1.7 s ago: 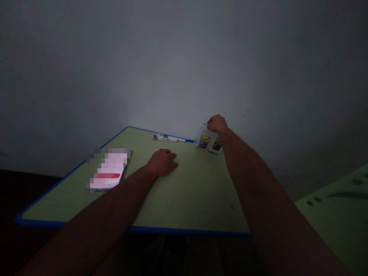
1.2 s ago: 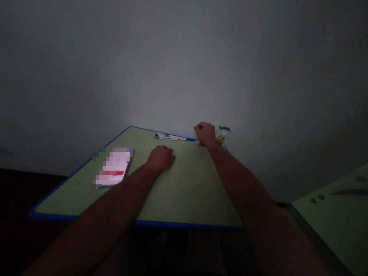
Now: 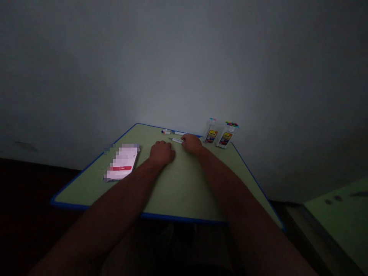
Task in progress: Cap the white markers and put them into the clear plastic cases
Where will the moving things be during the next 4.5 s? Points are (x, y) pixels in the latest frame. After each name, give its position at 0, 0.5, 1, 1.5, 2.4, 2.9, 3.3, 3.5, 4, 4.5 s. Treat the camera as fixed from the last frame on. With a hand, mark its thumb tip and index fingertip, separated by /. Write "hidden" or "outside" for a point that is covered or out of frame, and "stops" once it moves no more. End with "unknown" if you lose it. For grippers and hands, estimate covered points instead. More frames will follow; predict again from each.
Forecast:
white marker with orange end: (178, 141) (195, 152) (200, 151) stops
white marker cap with orange tip: hidden hidden hidden (168, 135) (177, 147) (175, 145) stops
left hand: (173, 151)/(169, 149) (173, 150)/(168, 147) (167, 139)/(165, 134) (167, 139)/(166, 136) (178, 149)/(177, 148) (176, 148)/(176, 145) (177, 149)/(176, 145) (178, 150)/(176, 145) (178, 148)/(177, 145) (177, 146)/(177, 144)
right hand: (183, 143)/(181, 139) (195, 153)/(193, 150) (197, 152)/(195, 149) (197, 152)/(195, 150) (196, 154)/(195, 151) (198, 154)/(198, 151) stops

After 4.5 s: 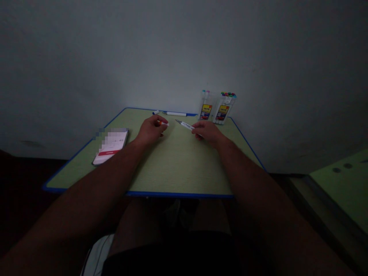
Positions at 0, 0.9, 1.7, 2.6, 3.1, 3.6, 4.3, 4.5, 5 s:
white marker with orange end: (189, 127) (190, 127) (193, 127) stops

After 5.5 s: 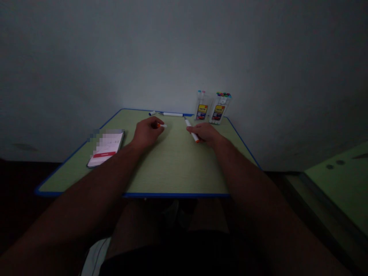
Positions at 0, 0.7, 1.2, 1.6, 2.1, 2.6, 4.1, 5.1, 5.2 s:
white marker with orange end: (191, 130) (190, 132) (186, 132) (184, 133) (184, 133) (183, 134) (179, 133) (176, 129) (176, 128)
white marker cap with orange tip: (163, 126) (163, 125) (160, 124) (162, 126) (166, 128) (167, 129) (168, 132) (166, 122) (166, 121)
left hand: (164, 127)/(163, 125) (164, 127)/(163, 125) (161, 128)/(161, 123) (162, 129)/(162, 123) (166, 132)/(166, 126) (168, 133)/(168, 128) (169, 134)/(168, 133) (174, 130)/(172, 124) (174, 129)/(172, 123)
right hand: (186, 128)/(193, 134) (185, 129)/(190, 135) (184, 131)/(185, 135) (183, 132)/(185, 136) (183, 133)/(185, 137) (183, 134)/(184, 138) (186, 134)/(186, 134) (181, 132)/(180, 133) (181, 130)/(180, 131)

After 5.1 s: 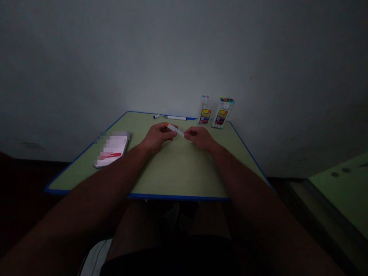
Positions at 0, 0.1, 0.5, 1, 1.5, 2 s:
white marker with orange end: (180, 133) (179, 132) (175, 129) (169, 128) (167, 127) (177, 132)
white marker cap with orange tip: (170, 126) (170, 125) (165, 119) (157, 118) (166, 116) hidden
left hand: (178, 134)/(176, 128) (178, 133)/(176, 127) (175, 126)/(170, 123) (160, 120)/(162, 120) (171, 124)/(167, 121) (179, 135)/(179, 131)
right hand: (184, 135)/(184, 136) (185, 134)/(183, 135) (187, 131)/(185, 132) (187, 131)/(187, 133) (187, 130)/(186, 131) (181, 131)/(182, 129)

